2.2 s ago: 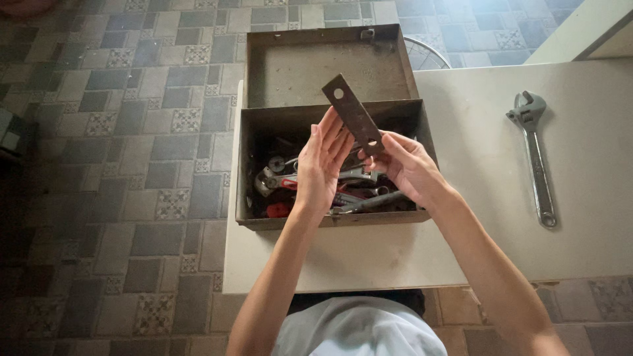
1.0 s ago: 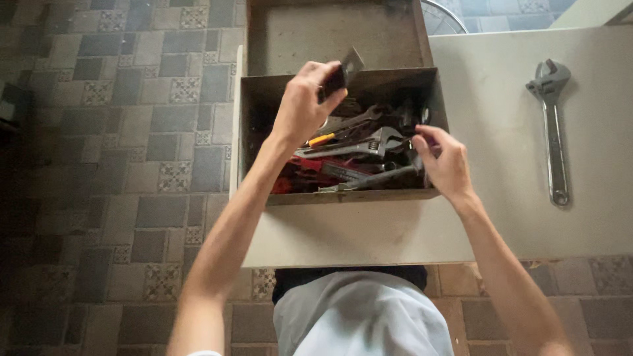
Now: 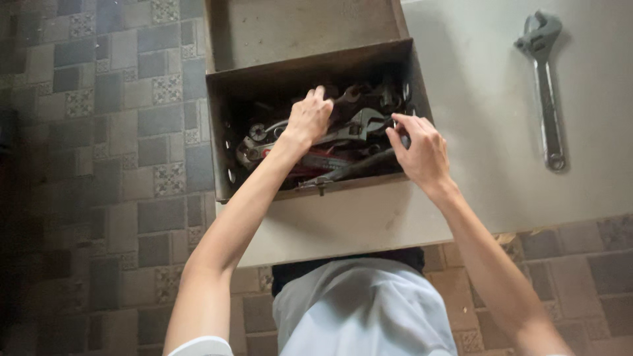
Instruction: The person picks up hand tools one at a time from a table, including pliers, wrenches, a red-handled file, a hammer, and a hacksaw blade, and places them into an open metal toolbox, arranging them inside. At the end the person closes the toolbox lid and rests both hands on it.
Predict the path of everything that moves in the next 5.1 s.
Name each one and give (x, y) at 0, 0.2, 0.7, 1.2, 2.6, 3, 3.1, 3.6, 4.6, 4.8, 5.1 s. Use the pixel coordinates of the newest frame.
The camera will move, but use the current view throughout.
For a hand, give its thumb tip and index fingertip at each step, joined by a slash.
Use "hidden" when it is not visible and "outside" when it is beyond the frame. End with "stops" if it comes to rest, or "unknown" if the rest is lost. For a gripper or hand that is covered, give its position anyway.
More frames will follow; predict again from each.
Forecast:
flat metal blade with two holes: (337, 110) (320, 117) stops
large adjustable wrench: (546, 91) (546, 91) (546, 91) (546, 91) (524, 94) (524, 93) (523, 91) (509, 25) (274, 138) (271, 129) (269, 102)
left hand: (322, 115)/(325, 110) (327, 121)/(321, 107) (293, 151)/(285, 140) (298, 149)/(293, 140) (515, 110)/(518, 121) (515, 96)/(522, 111) (514, 92)/(524, 108) outside/(520, 14) (211, 131)/(253, 98) (213, 122)/(256, 90) (207, 116)/(256, 79)
right hand: (390, 129)/(394, 116) (387, 133)/(392, 118) (377, 140)/(383, 127) (401, 126)/(405, 113) (521, 150)/(557, 128) (508, 146)/(534, 140) (506, 146)/(532, 140) (508, 124)/(532, 105) (352, 170)/(341, 123) (346, 169)/(337, 130) (355, 151)/(349, 161)

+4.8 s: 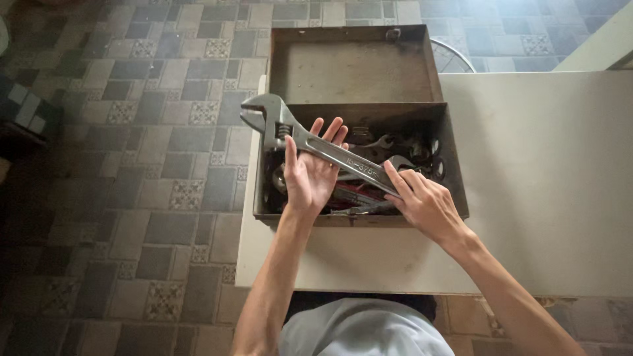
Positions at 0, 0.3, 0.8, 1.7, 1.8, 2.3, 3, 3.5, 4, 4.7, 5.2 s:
large adjustable wrench: (328, 152) (334, 129) (355, 139) (333, 133) (334, 133) (342, 135) (350, 138) (347, 145) (344, 147) stops
left hand: (285, 138)/(321, 118) (288, 131)/(327, 109) (293, 131)/(339, 115) (294, 110)/(320, 87) (299, 107)/(319, 86) (363, 59)/(363, 57) (378, 147)/(377, 127) (374, 152)/(375, 132) (373, 151)/(373, 134) (276, 133)/(264, 114) (280, 159)/(257, 136)
right hand: (388, 198)/(387, 162) (399, 182)/(390, 192) (414, 170)/(384, 191) (385, 195)/(387, 159) (401, 182)/(397, 155) (426, 174)/(427, 166) (424, 173)/(426, 167) (423, 173)/(426, 165) (421, 173)/(422, 164) (440, 157)/(454, 135) (428, 162)/(451, 135)

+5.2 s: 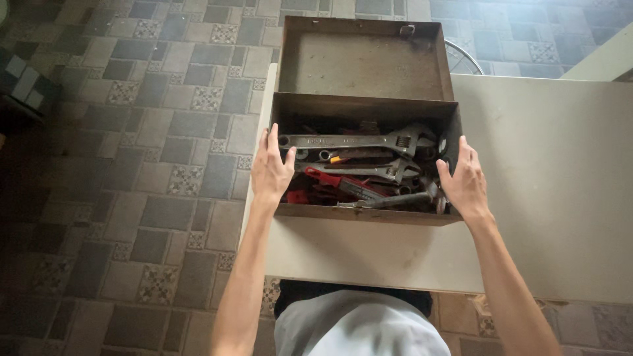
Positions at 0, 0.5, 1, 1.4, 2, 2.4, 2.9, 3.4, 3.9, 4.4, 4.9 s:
metal toolbox lid: (364, 58) (364, 58) (369, 60) (364, 65) (366, 41) (383, 26) (389, 106) (373, 143) (367, 139) stops
left hand: (293, 149)/(271, 124) (290, 117)/(272, 98) (291, 37)/(272, 32) (276, 36)/(277, 52) (265, 3)/(276, 13) outside (220, 78)/(249, 87) (251, 158)/(251, 134) (256, 162)/(253, 135) (257, 163)/(255, 137) (265, 160)/(250, 134)
right hand: (441, 162)/(466, 136) (452, 136)/(474, 115) (452, 49)/(462, 49) (439, 43)/(433, 52) (480, 12)/(459, 23) (537, 6)/(504, 13) (580, 110)/(516, 107) (509, 177)/(485, 157) (485, 180)/(475, 157) (481, 182)/(474, 156) (489, 168)/(485, 152)

